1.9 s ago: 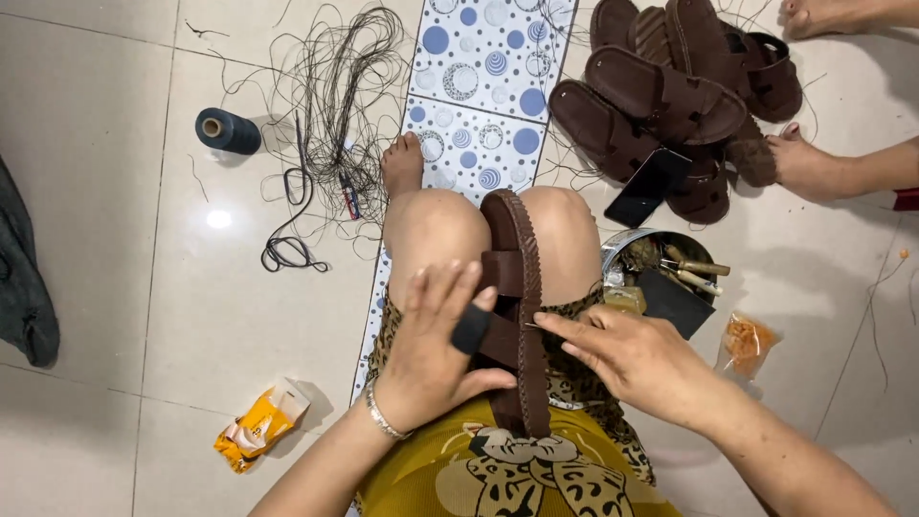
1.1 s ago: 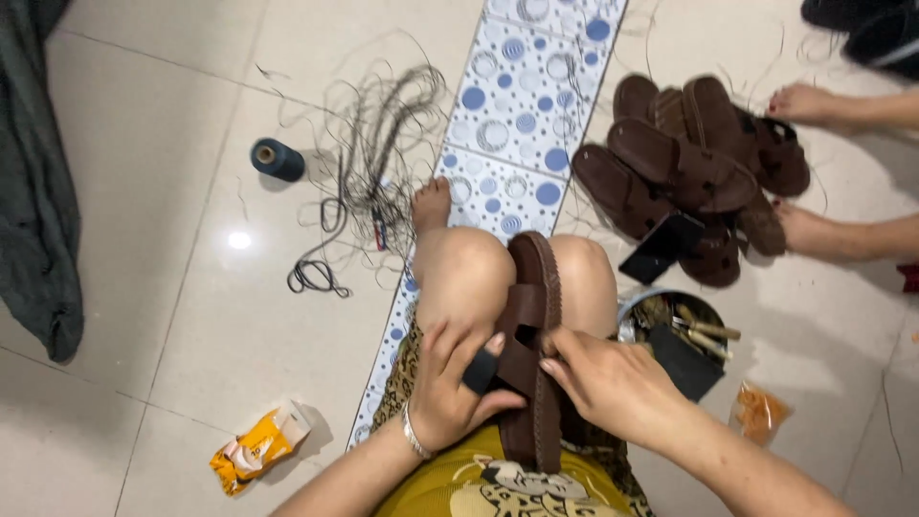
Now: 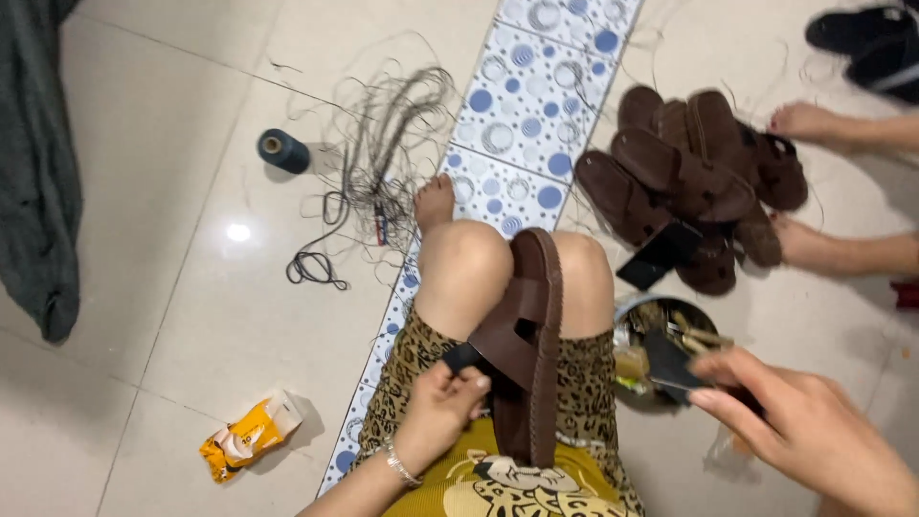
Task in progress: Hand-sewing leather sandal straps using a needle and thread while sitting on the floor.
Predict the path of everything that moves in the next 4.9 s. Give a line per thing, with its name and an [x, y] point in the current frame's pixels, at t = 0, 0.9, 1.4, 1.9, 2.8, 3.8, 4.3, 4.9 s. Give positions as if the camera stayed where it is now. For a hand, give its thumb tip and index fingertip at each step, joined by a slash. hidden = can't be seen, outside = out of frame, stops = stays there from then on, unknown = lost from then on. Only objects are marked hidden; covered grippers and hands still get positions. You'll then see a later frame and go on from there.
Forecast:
brown leather sandal: [523, 342] [518, 335] [531, 355] [535, 332] [535, 332] [541, 340] [540, 342] [543, 331]
sewing awl with hooked needle: [704, 388] [621, 386] [581, 386] [614, 364] [584, 341] [570, 348] [569, 356] [607, 353]
strand of dark sewing thread: hidden [753, 337] hidden hidden [462, 315] [445, 317] [529, 335] [580, 333]
left hand: [484, 381]/[480, 385] [310, 340]/[311, 336] [527, 424]/[519, 374] [484, 443]/[444, 459] [438, 315]/[416, 290] [526, 355]/[517, 355] [531, 340]/[523, 341] [545, 345]/[533, 336]
right hand: [690, 398]/[689, 365] [916, 318]/[915, 314] [577, 396]/[573, 376] [621, 307]/[619, 347] [606, 368]/[577, 327] [570, 354]/[579, 336] [571, 361]/[577, 342] [621, 368]/[604, 348]

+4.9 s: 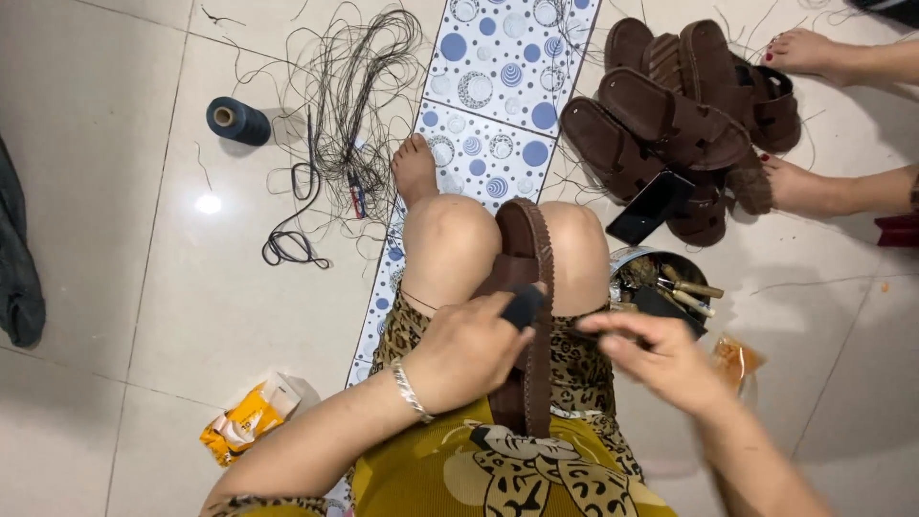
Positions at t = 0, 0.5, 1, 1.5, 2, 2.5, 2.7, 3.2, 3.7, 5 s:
brown leather sandal: [526, 316] [528, 325] [524, 335] [526, 321] [526, 321] [526, 321] [526, 321] [530, 321] [532, 322] [546, 348]
sewing awl with hooked needle: [592, 335] [595, 349] [581, 368] [693, 291] [576, 361] [594, 316] [638, 292] [567, 326] [569, 324] [577, 335]
strand of dark sewing thread: [563, 317] [564, 334] [557, 338] [588, 307] [453, 256] [567, 318] [579, 276] [441, 310] [446, 314] [457, 320]
left hand: [526, 335]/[514, 326] [530, 347]/[524, 342] [527, 340]/[524, 341] [475, 305]/[472, 302] [418, 217]/[449, 218] [527, 315]/[511, 297] [407, 311]/[411, 316] [517, 387]/[514, 374] [530, 373]/[511, 372] [542, 387]/[507, 384]
right hand: [606, 350]/[588, 329] [573, 351]/[568, 356] [573, 353]/[554, 352] [696, 273]/[702, 274] [573, 352]/[570, 331] [602, 302]/[590, 328] [616, 313]/[607, 262] [598, 347]/[558, 318] [606, 344]/[577, 309] [587, 339]/[578, 315]

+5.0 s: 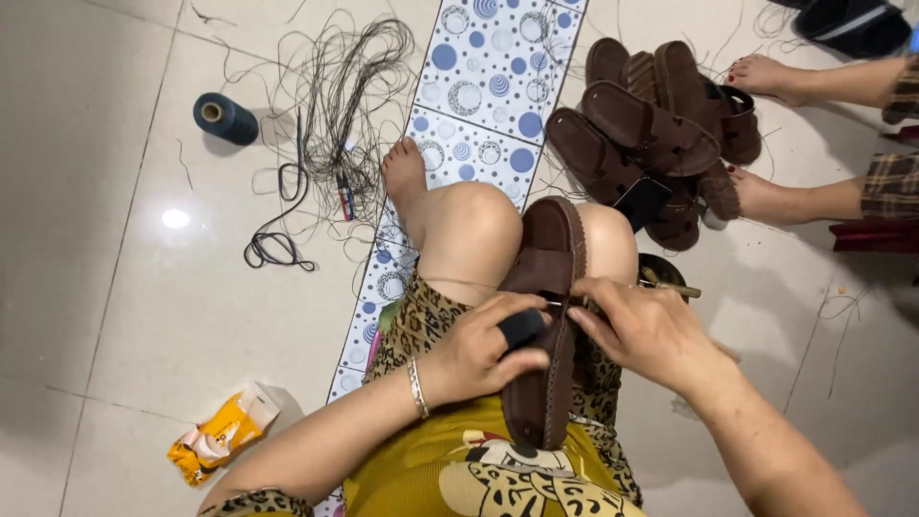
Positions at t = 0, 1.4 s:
strand of dark sewing thread: [462, 283] [530, 297]
left hand: [546, 350]/[510, 349] [528, 307]/[531, 287]

